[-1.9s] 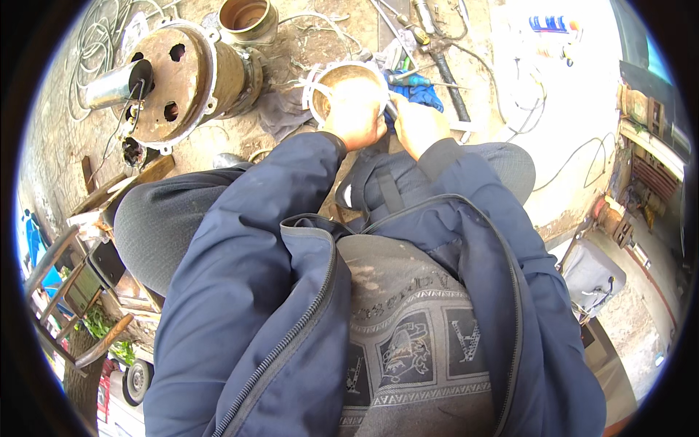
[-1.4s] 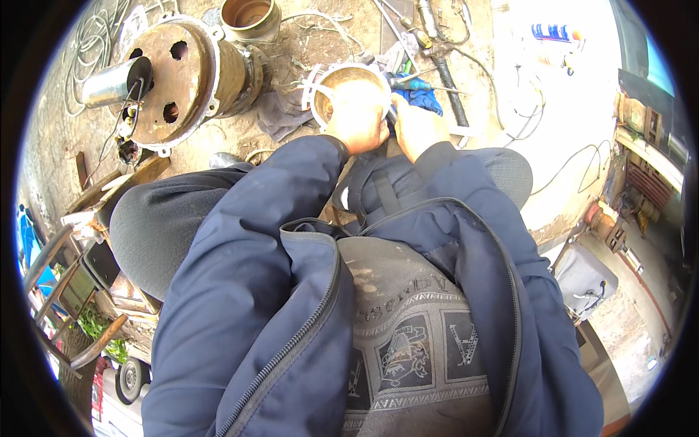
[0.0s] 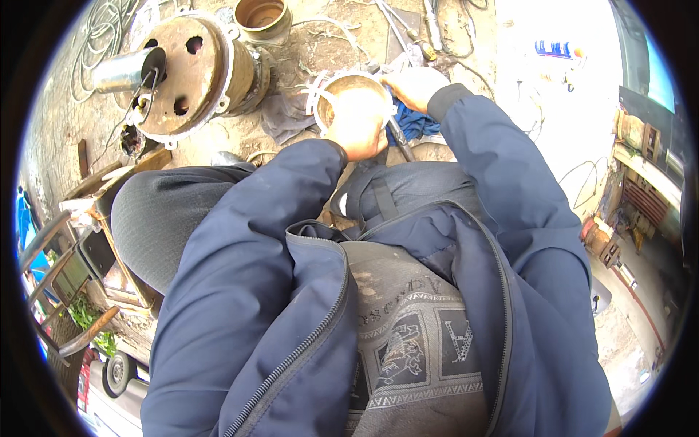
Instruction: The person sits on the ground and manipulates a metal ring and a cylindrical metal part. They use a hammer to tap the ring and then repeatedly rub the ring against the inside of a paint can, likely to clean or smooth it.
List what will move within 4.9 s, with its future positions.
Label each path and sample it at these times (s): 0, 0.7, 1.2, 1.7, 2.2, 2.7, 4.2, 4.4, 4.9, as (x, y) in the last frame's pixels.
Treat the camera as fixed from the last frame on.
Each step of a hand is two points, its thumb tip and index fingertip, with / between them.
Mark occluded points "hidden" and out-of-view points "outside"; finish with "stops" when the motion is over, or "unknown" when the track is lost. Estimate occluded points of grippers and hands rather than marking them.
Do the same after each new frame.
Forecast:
round metal motor end cap with white wires: (353, 102) (351, 102) (351, 102) (347, 101) (343, 109) (365, 103) (332, 121) stops
left hand: (383, 133)/(385, 114) (378, 137)/(377, 118) (377, 139)/(375, 120) (377, 139)/(372, 123) (353, 156)/(351, 139) (360, 146)/(356, 128) (304, 110)/(301, 93) (305, 109)/(302, 94) (310, 103)/(308, 89)
right hand: (398, 87)/(383, 74) (404, 108)/(402, 98) (392, 96)/(387, 87) (376, 83)/(377, 80) (363, 99)/(374, 85) (388, 82)/(401, 73) (368, 90)/(349, 78) (364, 85)/(346, 75) (350, 83)/(325, 76)

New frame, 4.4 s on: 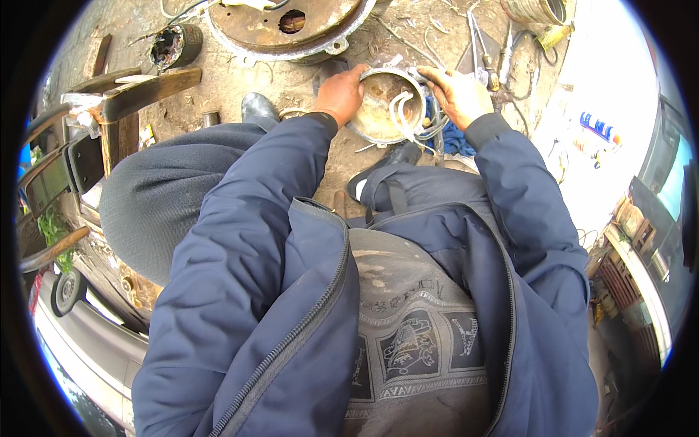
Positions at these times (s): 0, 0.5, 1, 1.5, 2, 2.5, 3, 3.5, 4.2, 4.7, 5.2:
round metal motor end cap with white wires: (389, 106) (387, 107) (391, 106) (391, 109) (391, 107) (390, 107) (397, 112) (394, 113) (403, 100) stops
pliers with worn handles: (491, 76) (491, 76) (491, 76) (491, 76) (491, 76) (491, 76) (491, 76) (489, 77) (490, 55) (462, 124) (453, 133)
left hand: (362, 85)/(365, 69) (370, 81)/(373, 67) (360, 96)/(354, 94) (364, 90)/(360, 87) (363, 91)/(352, 90) (363, 91)/(353, 88) (389, 85)/(387, 57) (390, 86)/(375, 74) (398, 74)/(387, 64) (404, 77)/(394, 64) (400, 73)/(396, 63)
right hand: (434, 88)/(422, 71) (422, 80)/(401, 63) (429, 75)/(405, 63) (404, 70)/(382, 62) (450, 66)/(440, 49) (418, 84)/(406, 69) (490, 102)/(499, 110) (482, 79)/(486, 73) (486, 62)/(487, 52) (464, 138)/(469, 118) (451, 148)/(460, 126)

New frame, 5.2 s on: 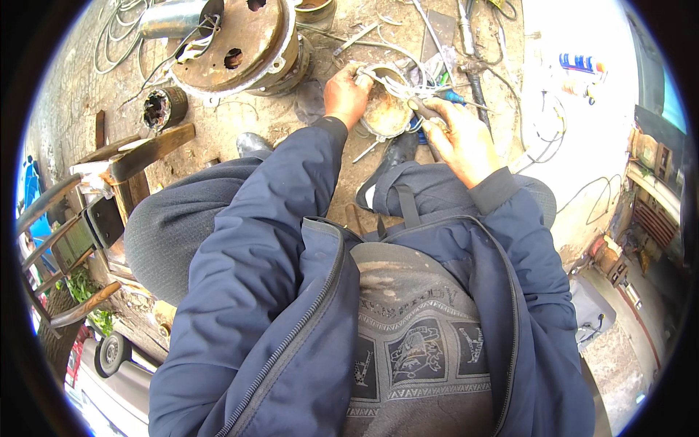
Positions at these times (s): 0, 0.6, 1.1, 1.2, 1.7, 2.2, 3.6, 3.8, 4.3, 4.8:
round metal motor end cap with white wires: (384, 103) (381, 105) (398, 114) (393, 110) (363, 99) (369, 101) (374, 102) (376, 103) (378, 107) (379, 108)
pliers with worn handles: (428, 113) (381, 71) (415, 84) (409, 102) (487, 85) (472, 68) hidden hidden hidden hidden
screwdriver with yellowish wooden handle: (369, 149) (369, 149) (369, 149) (369, 149) (369, 149) (384, 137) (395, 108) (401, 100) (403, 102) (434, 64)
left hand: (368, 76)/(363, 69) (357, 80)/(350, 67) (390, 92)/(388, 76) (386, 89)/(382, 74) (346, 81)/(333, 75) (354, 79)/(340, 78) (357, 85)/(351, 73) (358, 85)/(351, 72) (362, 92)/(354, 76) (366, 90)/(356, 79)
right hand: (431, 127)/(432, 103) (402, 68)/(422, 82) (427, 108)/(434, 101) (416, 119)/(424, 110) (494, 98)/(505, 89) (400, 132)/(402, 129) (427, 120)/(420, 96) (433, 110)/(429, 87) (433, 104)/(433, 96) (462, 81)/(464, 61)

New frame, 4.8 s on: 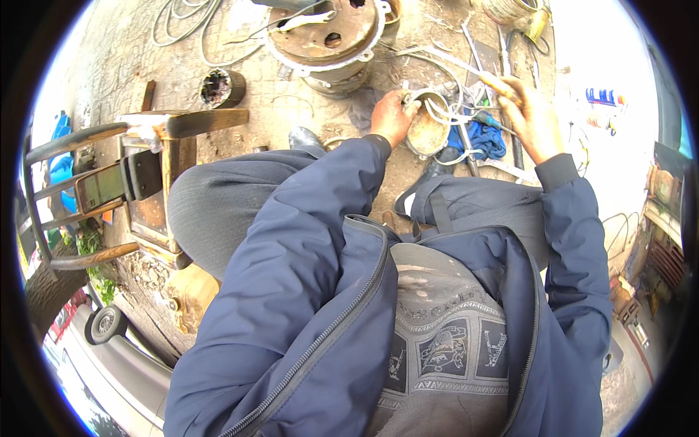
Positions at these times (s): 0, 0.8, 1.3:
screwdriver with yellowish wooden handle: (486, 79) (524, 110) (529, 123)
left hand: (417, 104)/(409, 94) (402, 111)/(391, 111) (402, 119)/(398, 119)
right hand: (504, 100)/(506, 83) (518, 105)/(517, 112) (516, 103)/(515, 120)

